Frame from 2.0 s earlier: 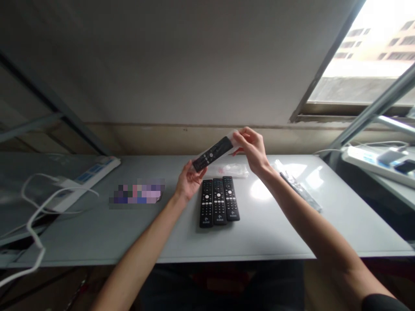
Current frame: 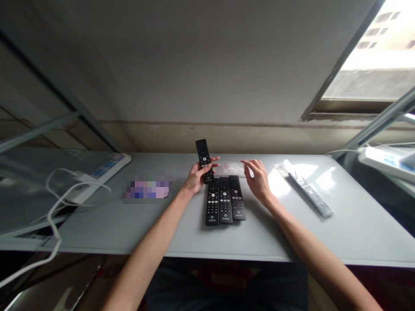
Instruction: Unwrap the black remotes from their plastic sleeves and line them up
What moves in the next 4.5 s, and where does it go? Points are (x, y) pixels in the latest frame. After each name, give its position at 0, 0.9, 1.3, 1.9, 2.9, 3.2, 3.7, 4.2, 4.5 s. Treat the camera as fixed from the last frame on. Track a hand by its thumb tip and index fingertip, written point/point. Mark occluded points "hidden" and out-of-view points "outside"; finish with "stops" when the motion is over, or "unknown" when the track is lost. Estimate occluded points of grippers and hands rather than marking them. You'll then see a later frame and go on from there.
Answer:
black remote control: (205, 162) (250, 196) (242, 200) stops
black remote control: (310, 193) (310, 193) (310, 193) (310, 193) (229, 169) (227, 167) (232, 162) (233, 160) (229, 165)
clear plastic sleeve: (307, 189) (307, 189) (307, 189) (307, 189) (221, 167) (220, 165) (232, 160) (235, 158) (238, 161)
left hand: (214, 166)/(214, 162) (243, 205)/(244, 182) (238, 202)/(240, 178) (238, 200)/(242, 184) (214, 163)/(217, 160) (213, 165)/(215, 157) (209, 163)/(211, 160) stops
right hand: (245, 168)/(239, 164) (248, 179)/(254, 191) (240, 182)/(252, 196) (279, 178)/(282, 175) (237, 174)/(242, 160) (250, 166)/(250, 181) (259, 160)/(255, 163) (262, 160)/(255, 162) (267, 158)/(261, 159)

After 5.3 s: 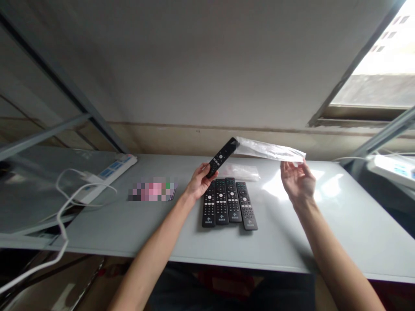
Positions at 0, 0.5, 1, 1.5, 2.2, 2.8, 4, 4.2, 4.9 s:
black remote control: (221, 158) (214, 158) (210, 159) (237, 170) (262, 208) stops
clear plastic sleeve: (270, 151) (249, 162) (235, 174) stops
left hand: (213, 165)/(210, 166) (219, 173)/(215, 166) (218, 171)/(214, 164) (236, 185)/(235, 176) (231, 193)/(222, 198) (213, 169)/(214, 163) (213, 166)/(211, 157) stops
right hand: (302, 159)/(297, 159) (270, 165)/(269, 167) (255, 169)/(262, 180) (251, 175)/(245, 172) (261, 197)/(273, 209) (261, 172)/(266, 166) (258, 171)/(259, 159) (256, 173)/(260, 159) (256, 173)/(256, 160)

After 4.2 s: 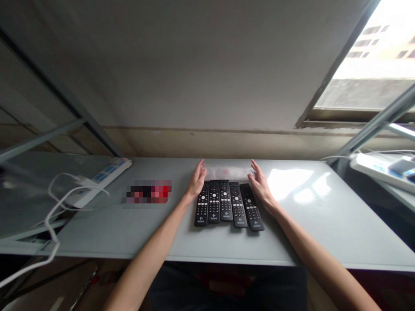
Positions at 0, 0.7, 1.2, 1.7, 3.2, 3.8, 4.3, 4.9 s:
right hand: (248, 173)/(251, 160) (247, 173)/(248, 161) (253, 172)/(255, 159) (250, 173)/(252, 161) (245, 178)/(246, 164) (240, 180)/(233, 180) (240, 181)/(234, 178) (250, 174)/(241, 172)

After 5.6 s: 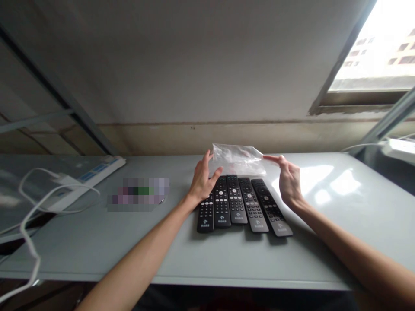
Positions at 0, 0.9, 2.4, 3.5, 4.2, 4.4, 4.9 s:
clear plastic sleeve: (237, 155) (219, 165) (213, 174) (205, 174) (204, 176) (205, 179) (204, 174)
left hand: (222, 169)/(211, 150) (212, 161)/(214, 143) (225, 174)/(226, 177) (225, 180)/(234, 175) (226, 181)/(232, 177) (227, 182)/(229, 181) (227, 181)/(229, 181)
right hand: (283, 155)/(264, 157) (246, 180)/(235, 167) (248, 187)/(230, 183) (243, 192)/(225, 180) (244, 191)/(227, 185) (245, 195)/(223, 189) (245, 191)/(228, 184)

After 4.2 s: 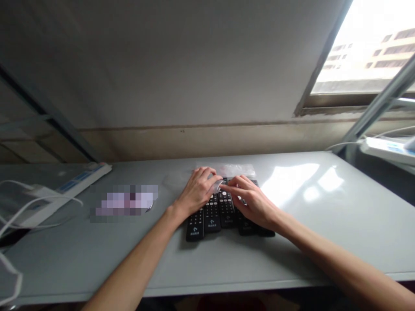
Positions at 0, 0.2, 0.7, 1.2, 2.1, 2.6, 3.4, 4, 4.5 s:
black remote control: (262, 225) (262, 225) (262, 225) (262, 196) (245, 160) (240, 167) (216, 172) (216, 173) (280, 160)
clear plastic sleeve: (195, 181) (195, 184) (194, 178) (191, 175) (190, 173) (190, 176) (216, 175) (226, 167) (289, 152)
left hand: (216, 185)/(223, 181) (218, 186)/(220, 185) (217, 185)/(219, 185) (212, 183)/(216, 179) (212, 174)/(216, 171) (221, 177)/(218, 176) (222, 180)/(217, 178) (219, 179)/(221, 166) (227, 180)/(233, 169)
right hand: (234, 195)/(216, 190) (234, 200)/(212, 194) (234, 195)/(218, 189) (262, 214)/(266, 191) (268, 154)/(262, 162) (266, 162)/(259, 168) (241, 172)/(241, 174) (259, 160)/(259, 151) (293, 147)/(288, 155)

